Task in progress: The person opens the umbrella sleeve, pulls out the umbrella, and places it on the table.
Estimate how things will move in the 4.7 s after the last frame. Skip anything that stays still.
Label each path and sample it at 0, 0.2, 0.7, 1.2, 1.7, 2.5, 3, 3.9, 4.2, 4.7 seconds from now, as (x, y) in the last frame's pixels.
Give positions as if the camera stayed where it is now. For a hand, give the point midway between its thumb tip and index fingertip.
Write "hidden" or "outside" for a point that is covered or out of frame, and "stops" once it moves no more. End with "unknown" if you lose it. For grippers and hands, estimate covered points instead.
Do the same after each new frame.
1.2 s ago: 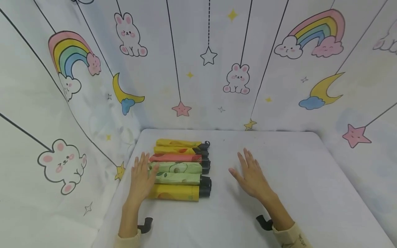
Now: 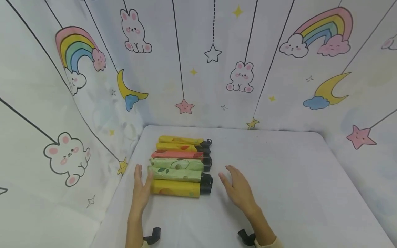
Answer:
left hand: (144, 169) (142, 170) (140, 173) (146, 178) (145, 181) (142, 183) stops
right hand: (224, 171) (221, 176) (215, 184) (210, 188) (209, 189) (205, 192) (203, 188) (207, 185) (209, 184) (214, 183)

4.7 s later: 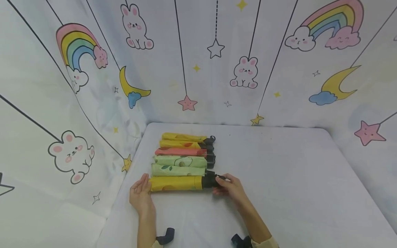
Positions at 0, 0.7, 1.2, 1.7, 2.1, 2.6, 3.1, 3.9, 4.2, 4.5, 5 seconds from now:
black folded umbrella with yellow tip: (210, 181) (213, 181) (215, 183) (216, 184) (218, 184) (220, 184) (222, 184) (223, 185) (225, 185) stops
right hand: (217, 180) (224, 181) (227, 182) (229, 182) (232, 182) (236, 182) (239, 183) (243, 185) (246, 185) (247, 185) (251, 185)

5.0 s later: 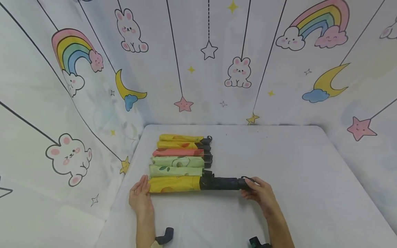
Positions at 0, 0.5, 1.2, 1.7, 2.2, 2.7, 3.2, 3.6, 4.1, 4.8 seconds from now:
black folded umbrella with yellow tip: (224, 183) (225, 183) (226, 184) (228, 183) (232, 183) (234, 185) (238, 187) (239, 189) stops
right hand: (247, 182) (249, 182) (253, 183) (257, 182) (262, 183) (267, 185) (271, 187) stops

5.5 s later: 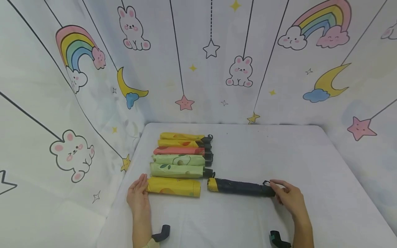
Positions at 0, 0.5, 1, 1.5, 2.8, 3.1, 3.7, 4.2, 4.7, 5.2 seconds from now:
left hand: (143, 180) (139, 176) (139, 171) (141, 167) (149, 164) (150, 164) (150, 164) (148, 165) stops
right hand: (273, 183) (265, 176) (251, 171) (242, 169) (218, 170) (214, 172) (209, 174) (209, 174) (208, 172) (206, 170)

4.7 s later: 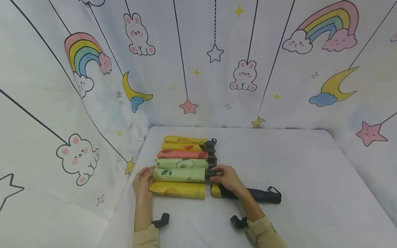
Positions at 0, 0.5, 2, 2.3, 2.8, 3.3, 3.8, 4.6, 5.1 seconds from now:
black folded umbrella with green tip: (210, 174) (210, 173) (211, 170) (211, 171) (213, 170) (214, 170) (216, 170) (218, 170) (220, 170)
right hand: (211, 176) (210, 174) (218, 169) (219, 169) (223, 169) (227, 168) (230, 168) (236, 169) (238, 169)

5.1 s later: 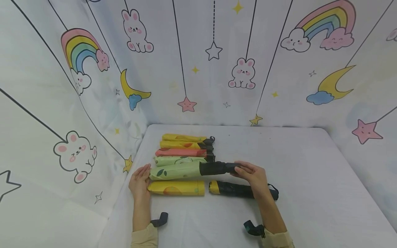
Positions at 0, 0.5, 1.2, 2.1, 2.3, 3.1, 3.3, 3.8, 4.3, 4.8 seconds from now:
black folded umbrella with green tip: (218, 168) (219, 168) (222, 168) (227, 168) (228, 169) (234, 171) (235, 171) (238, 174) stops
right hand: (237, 167) (240, 167) (245, 167) (254, 168) (255, 169) (266, 172) (269, 173) (273, 174) stops

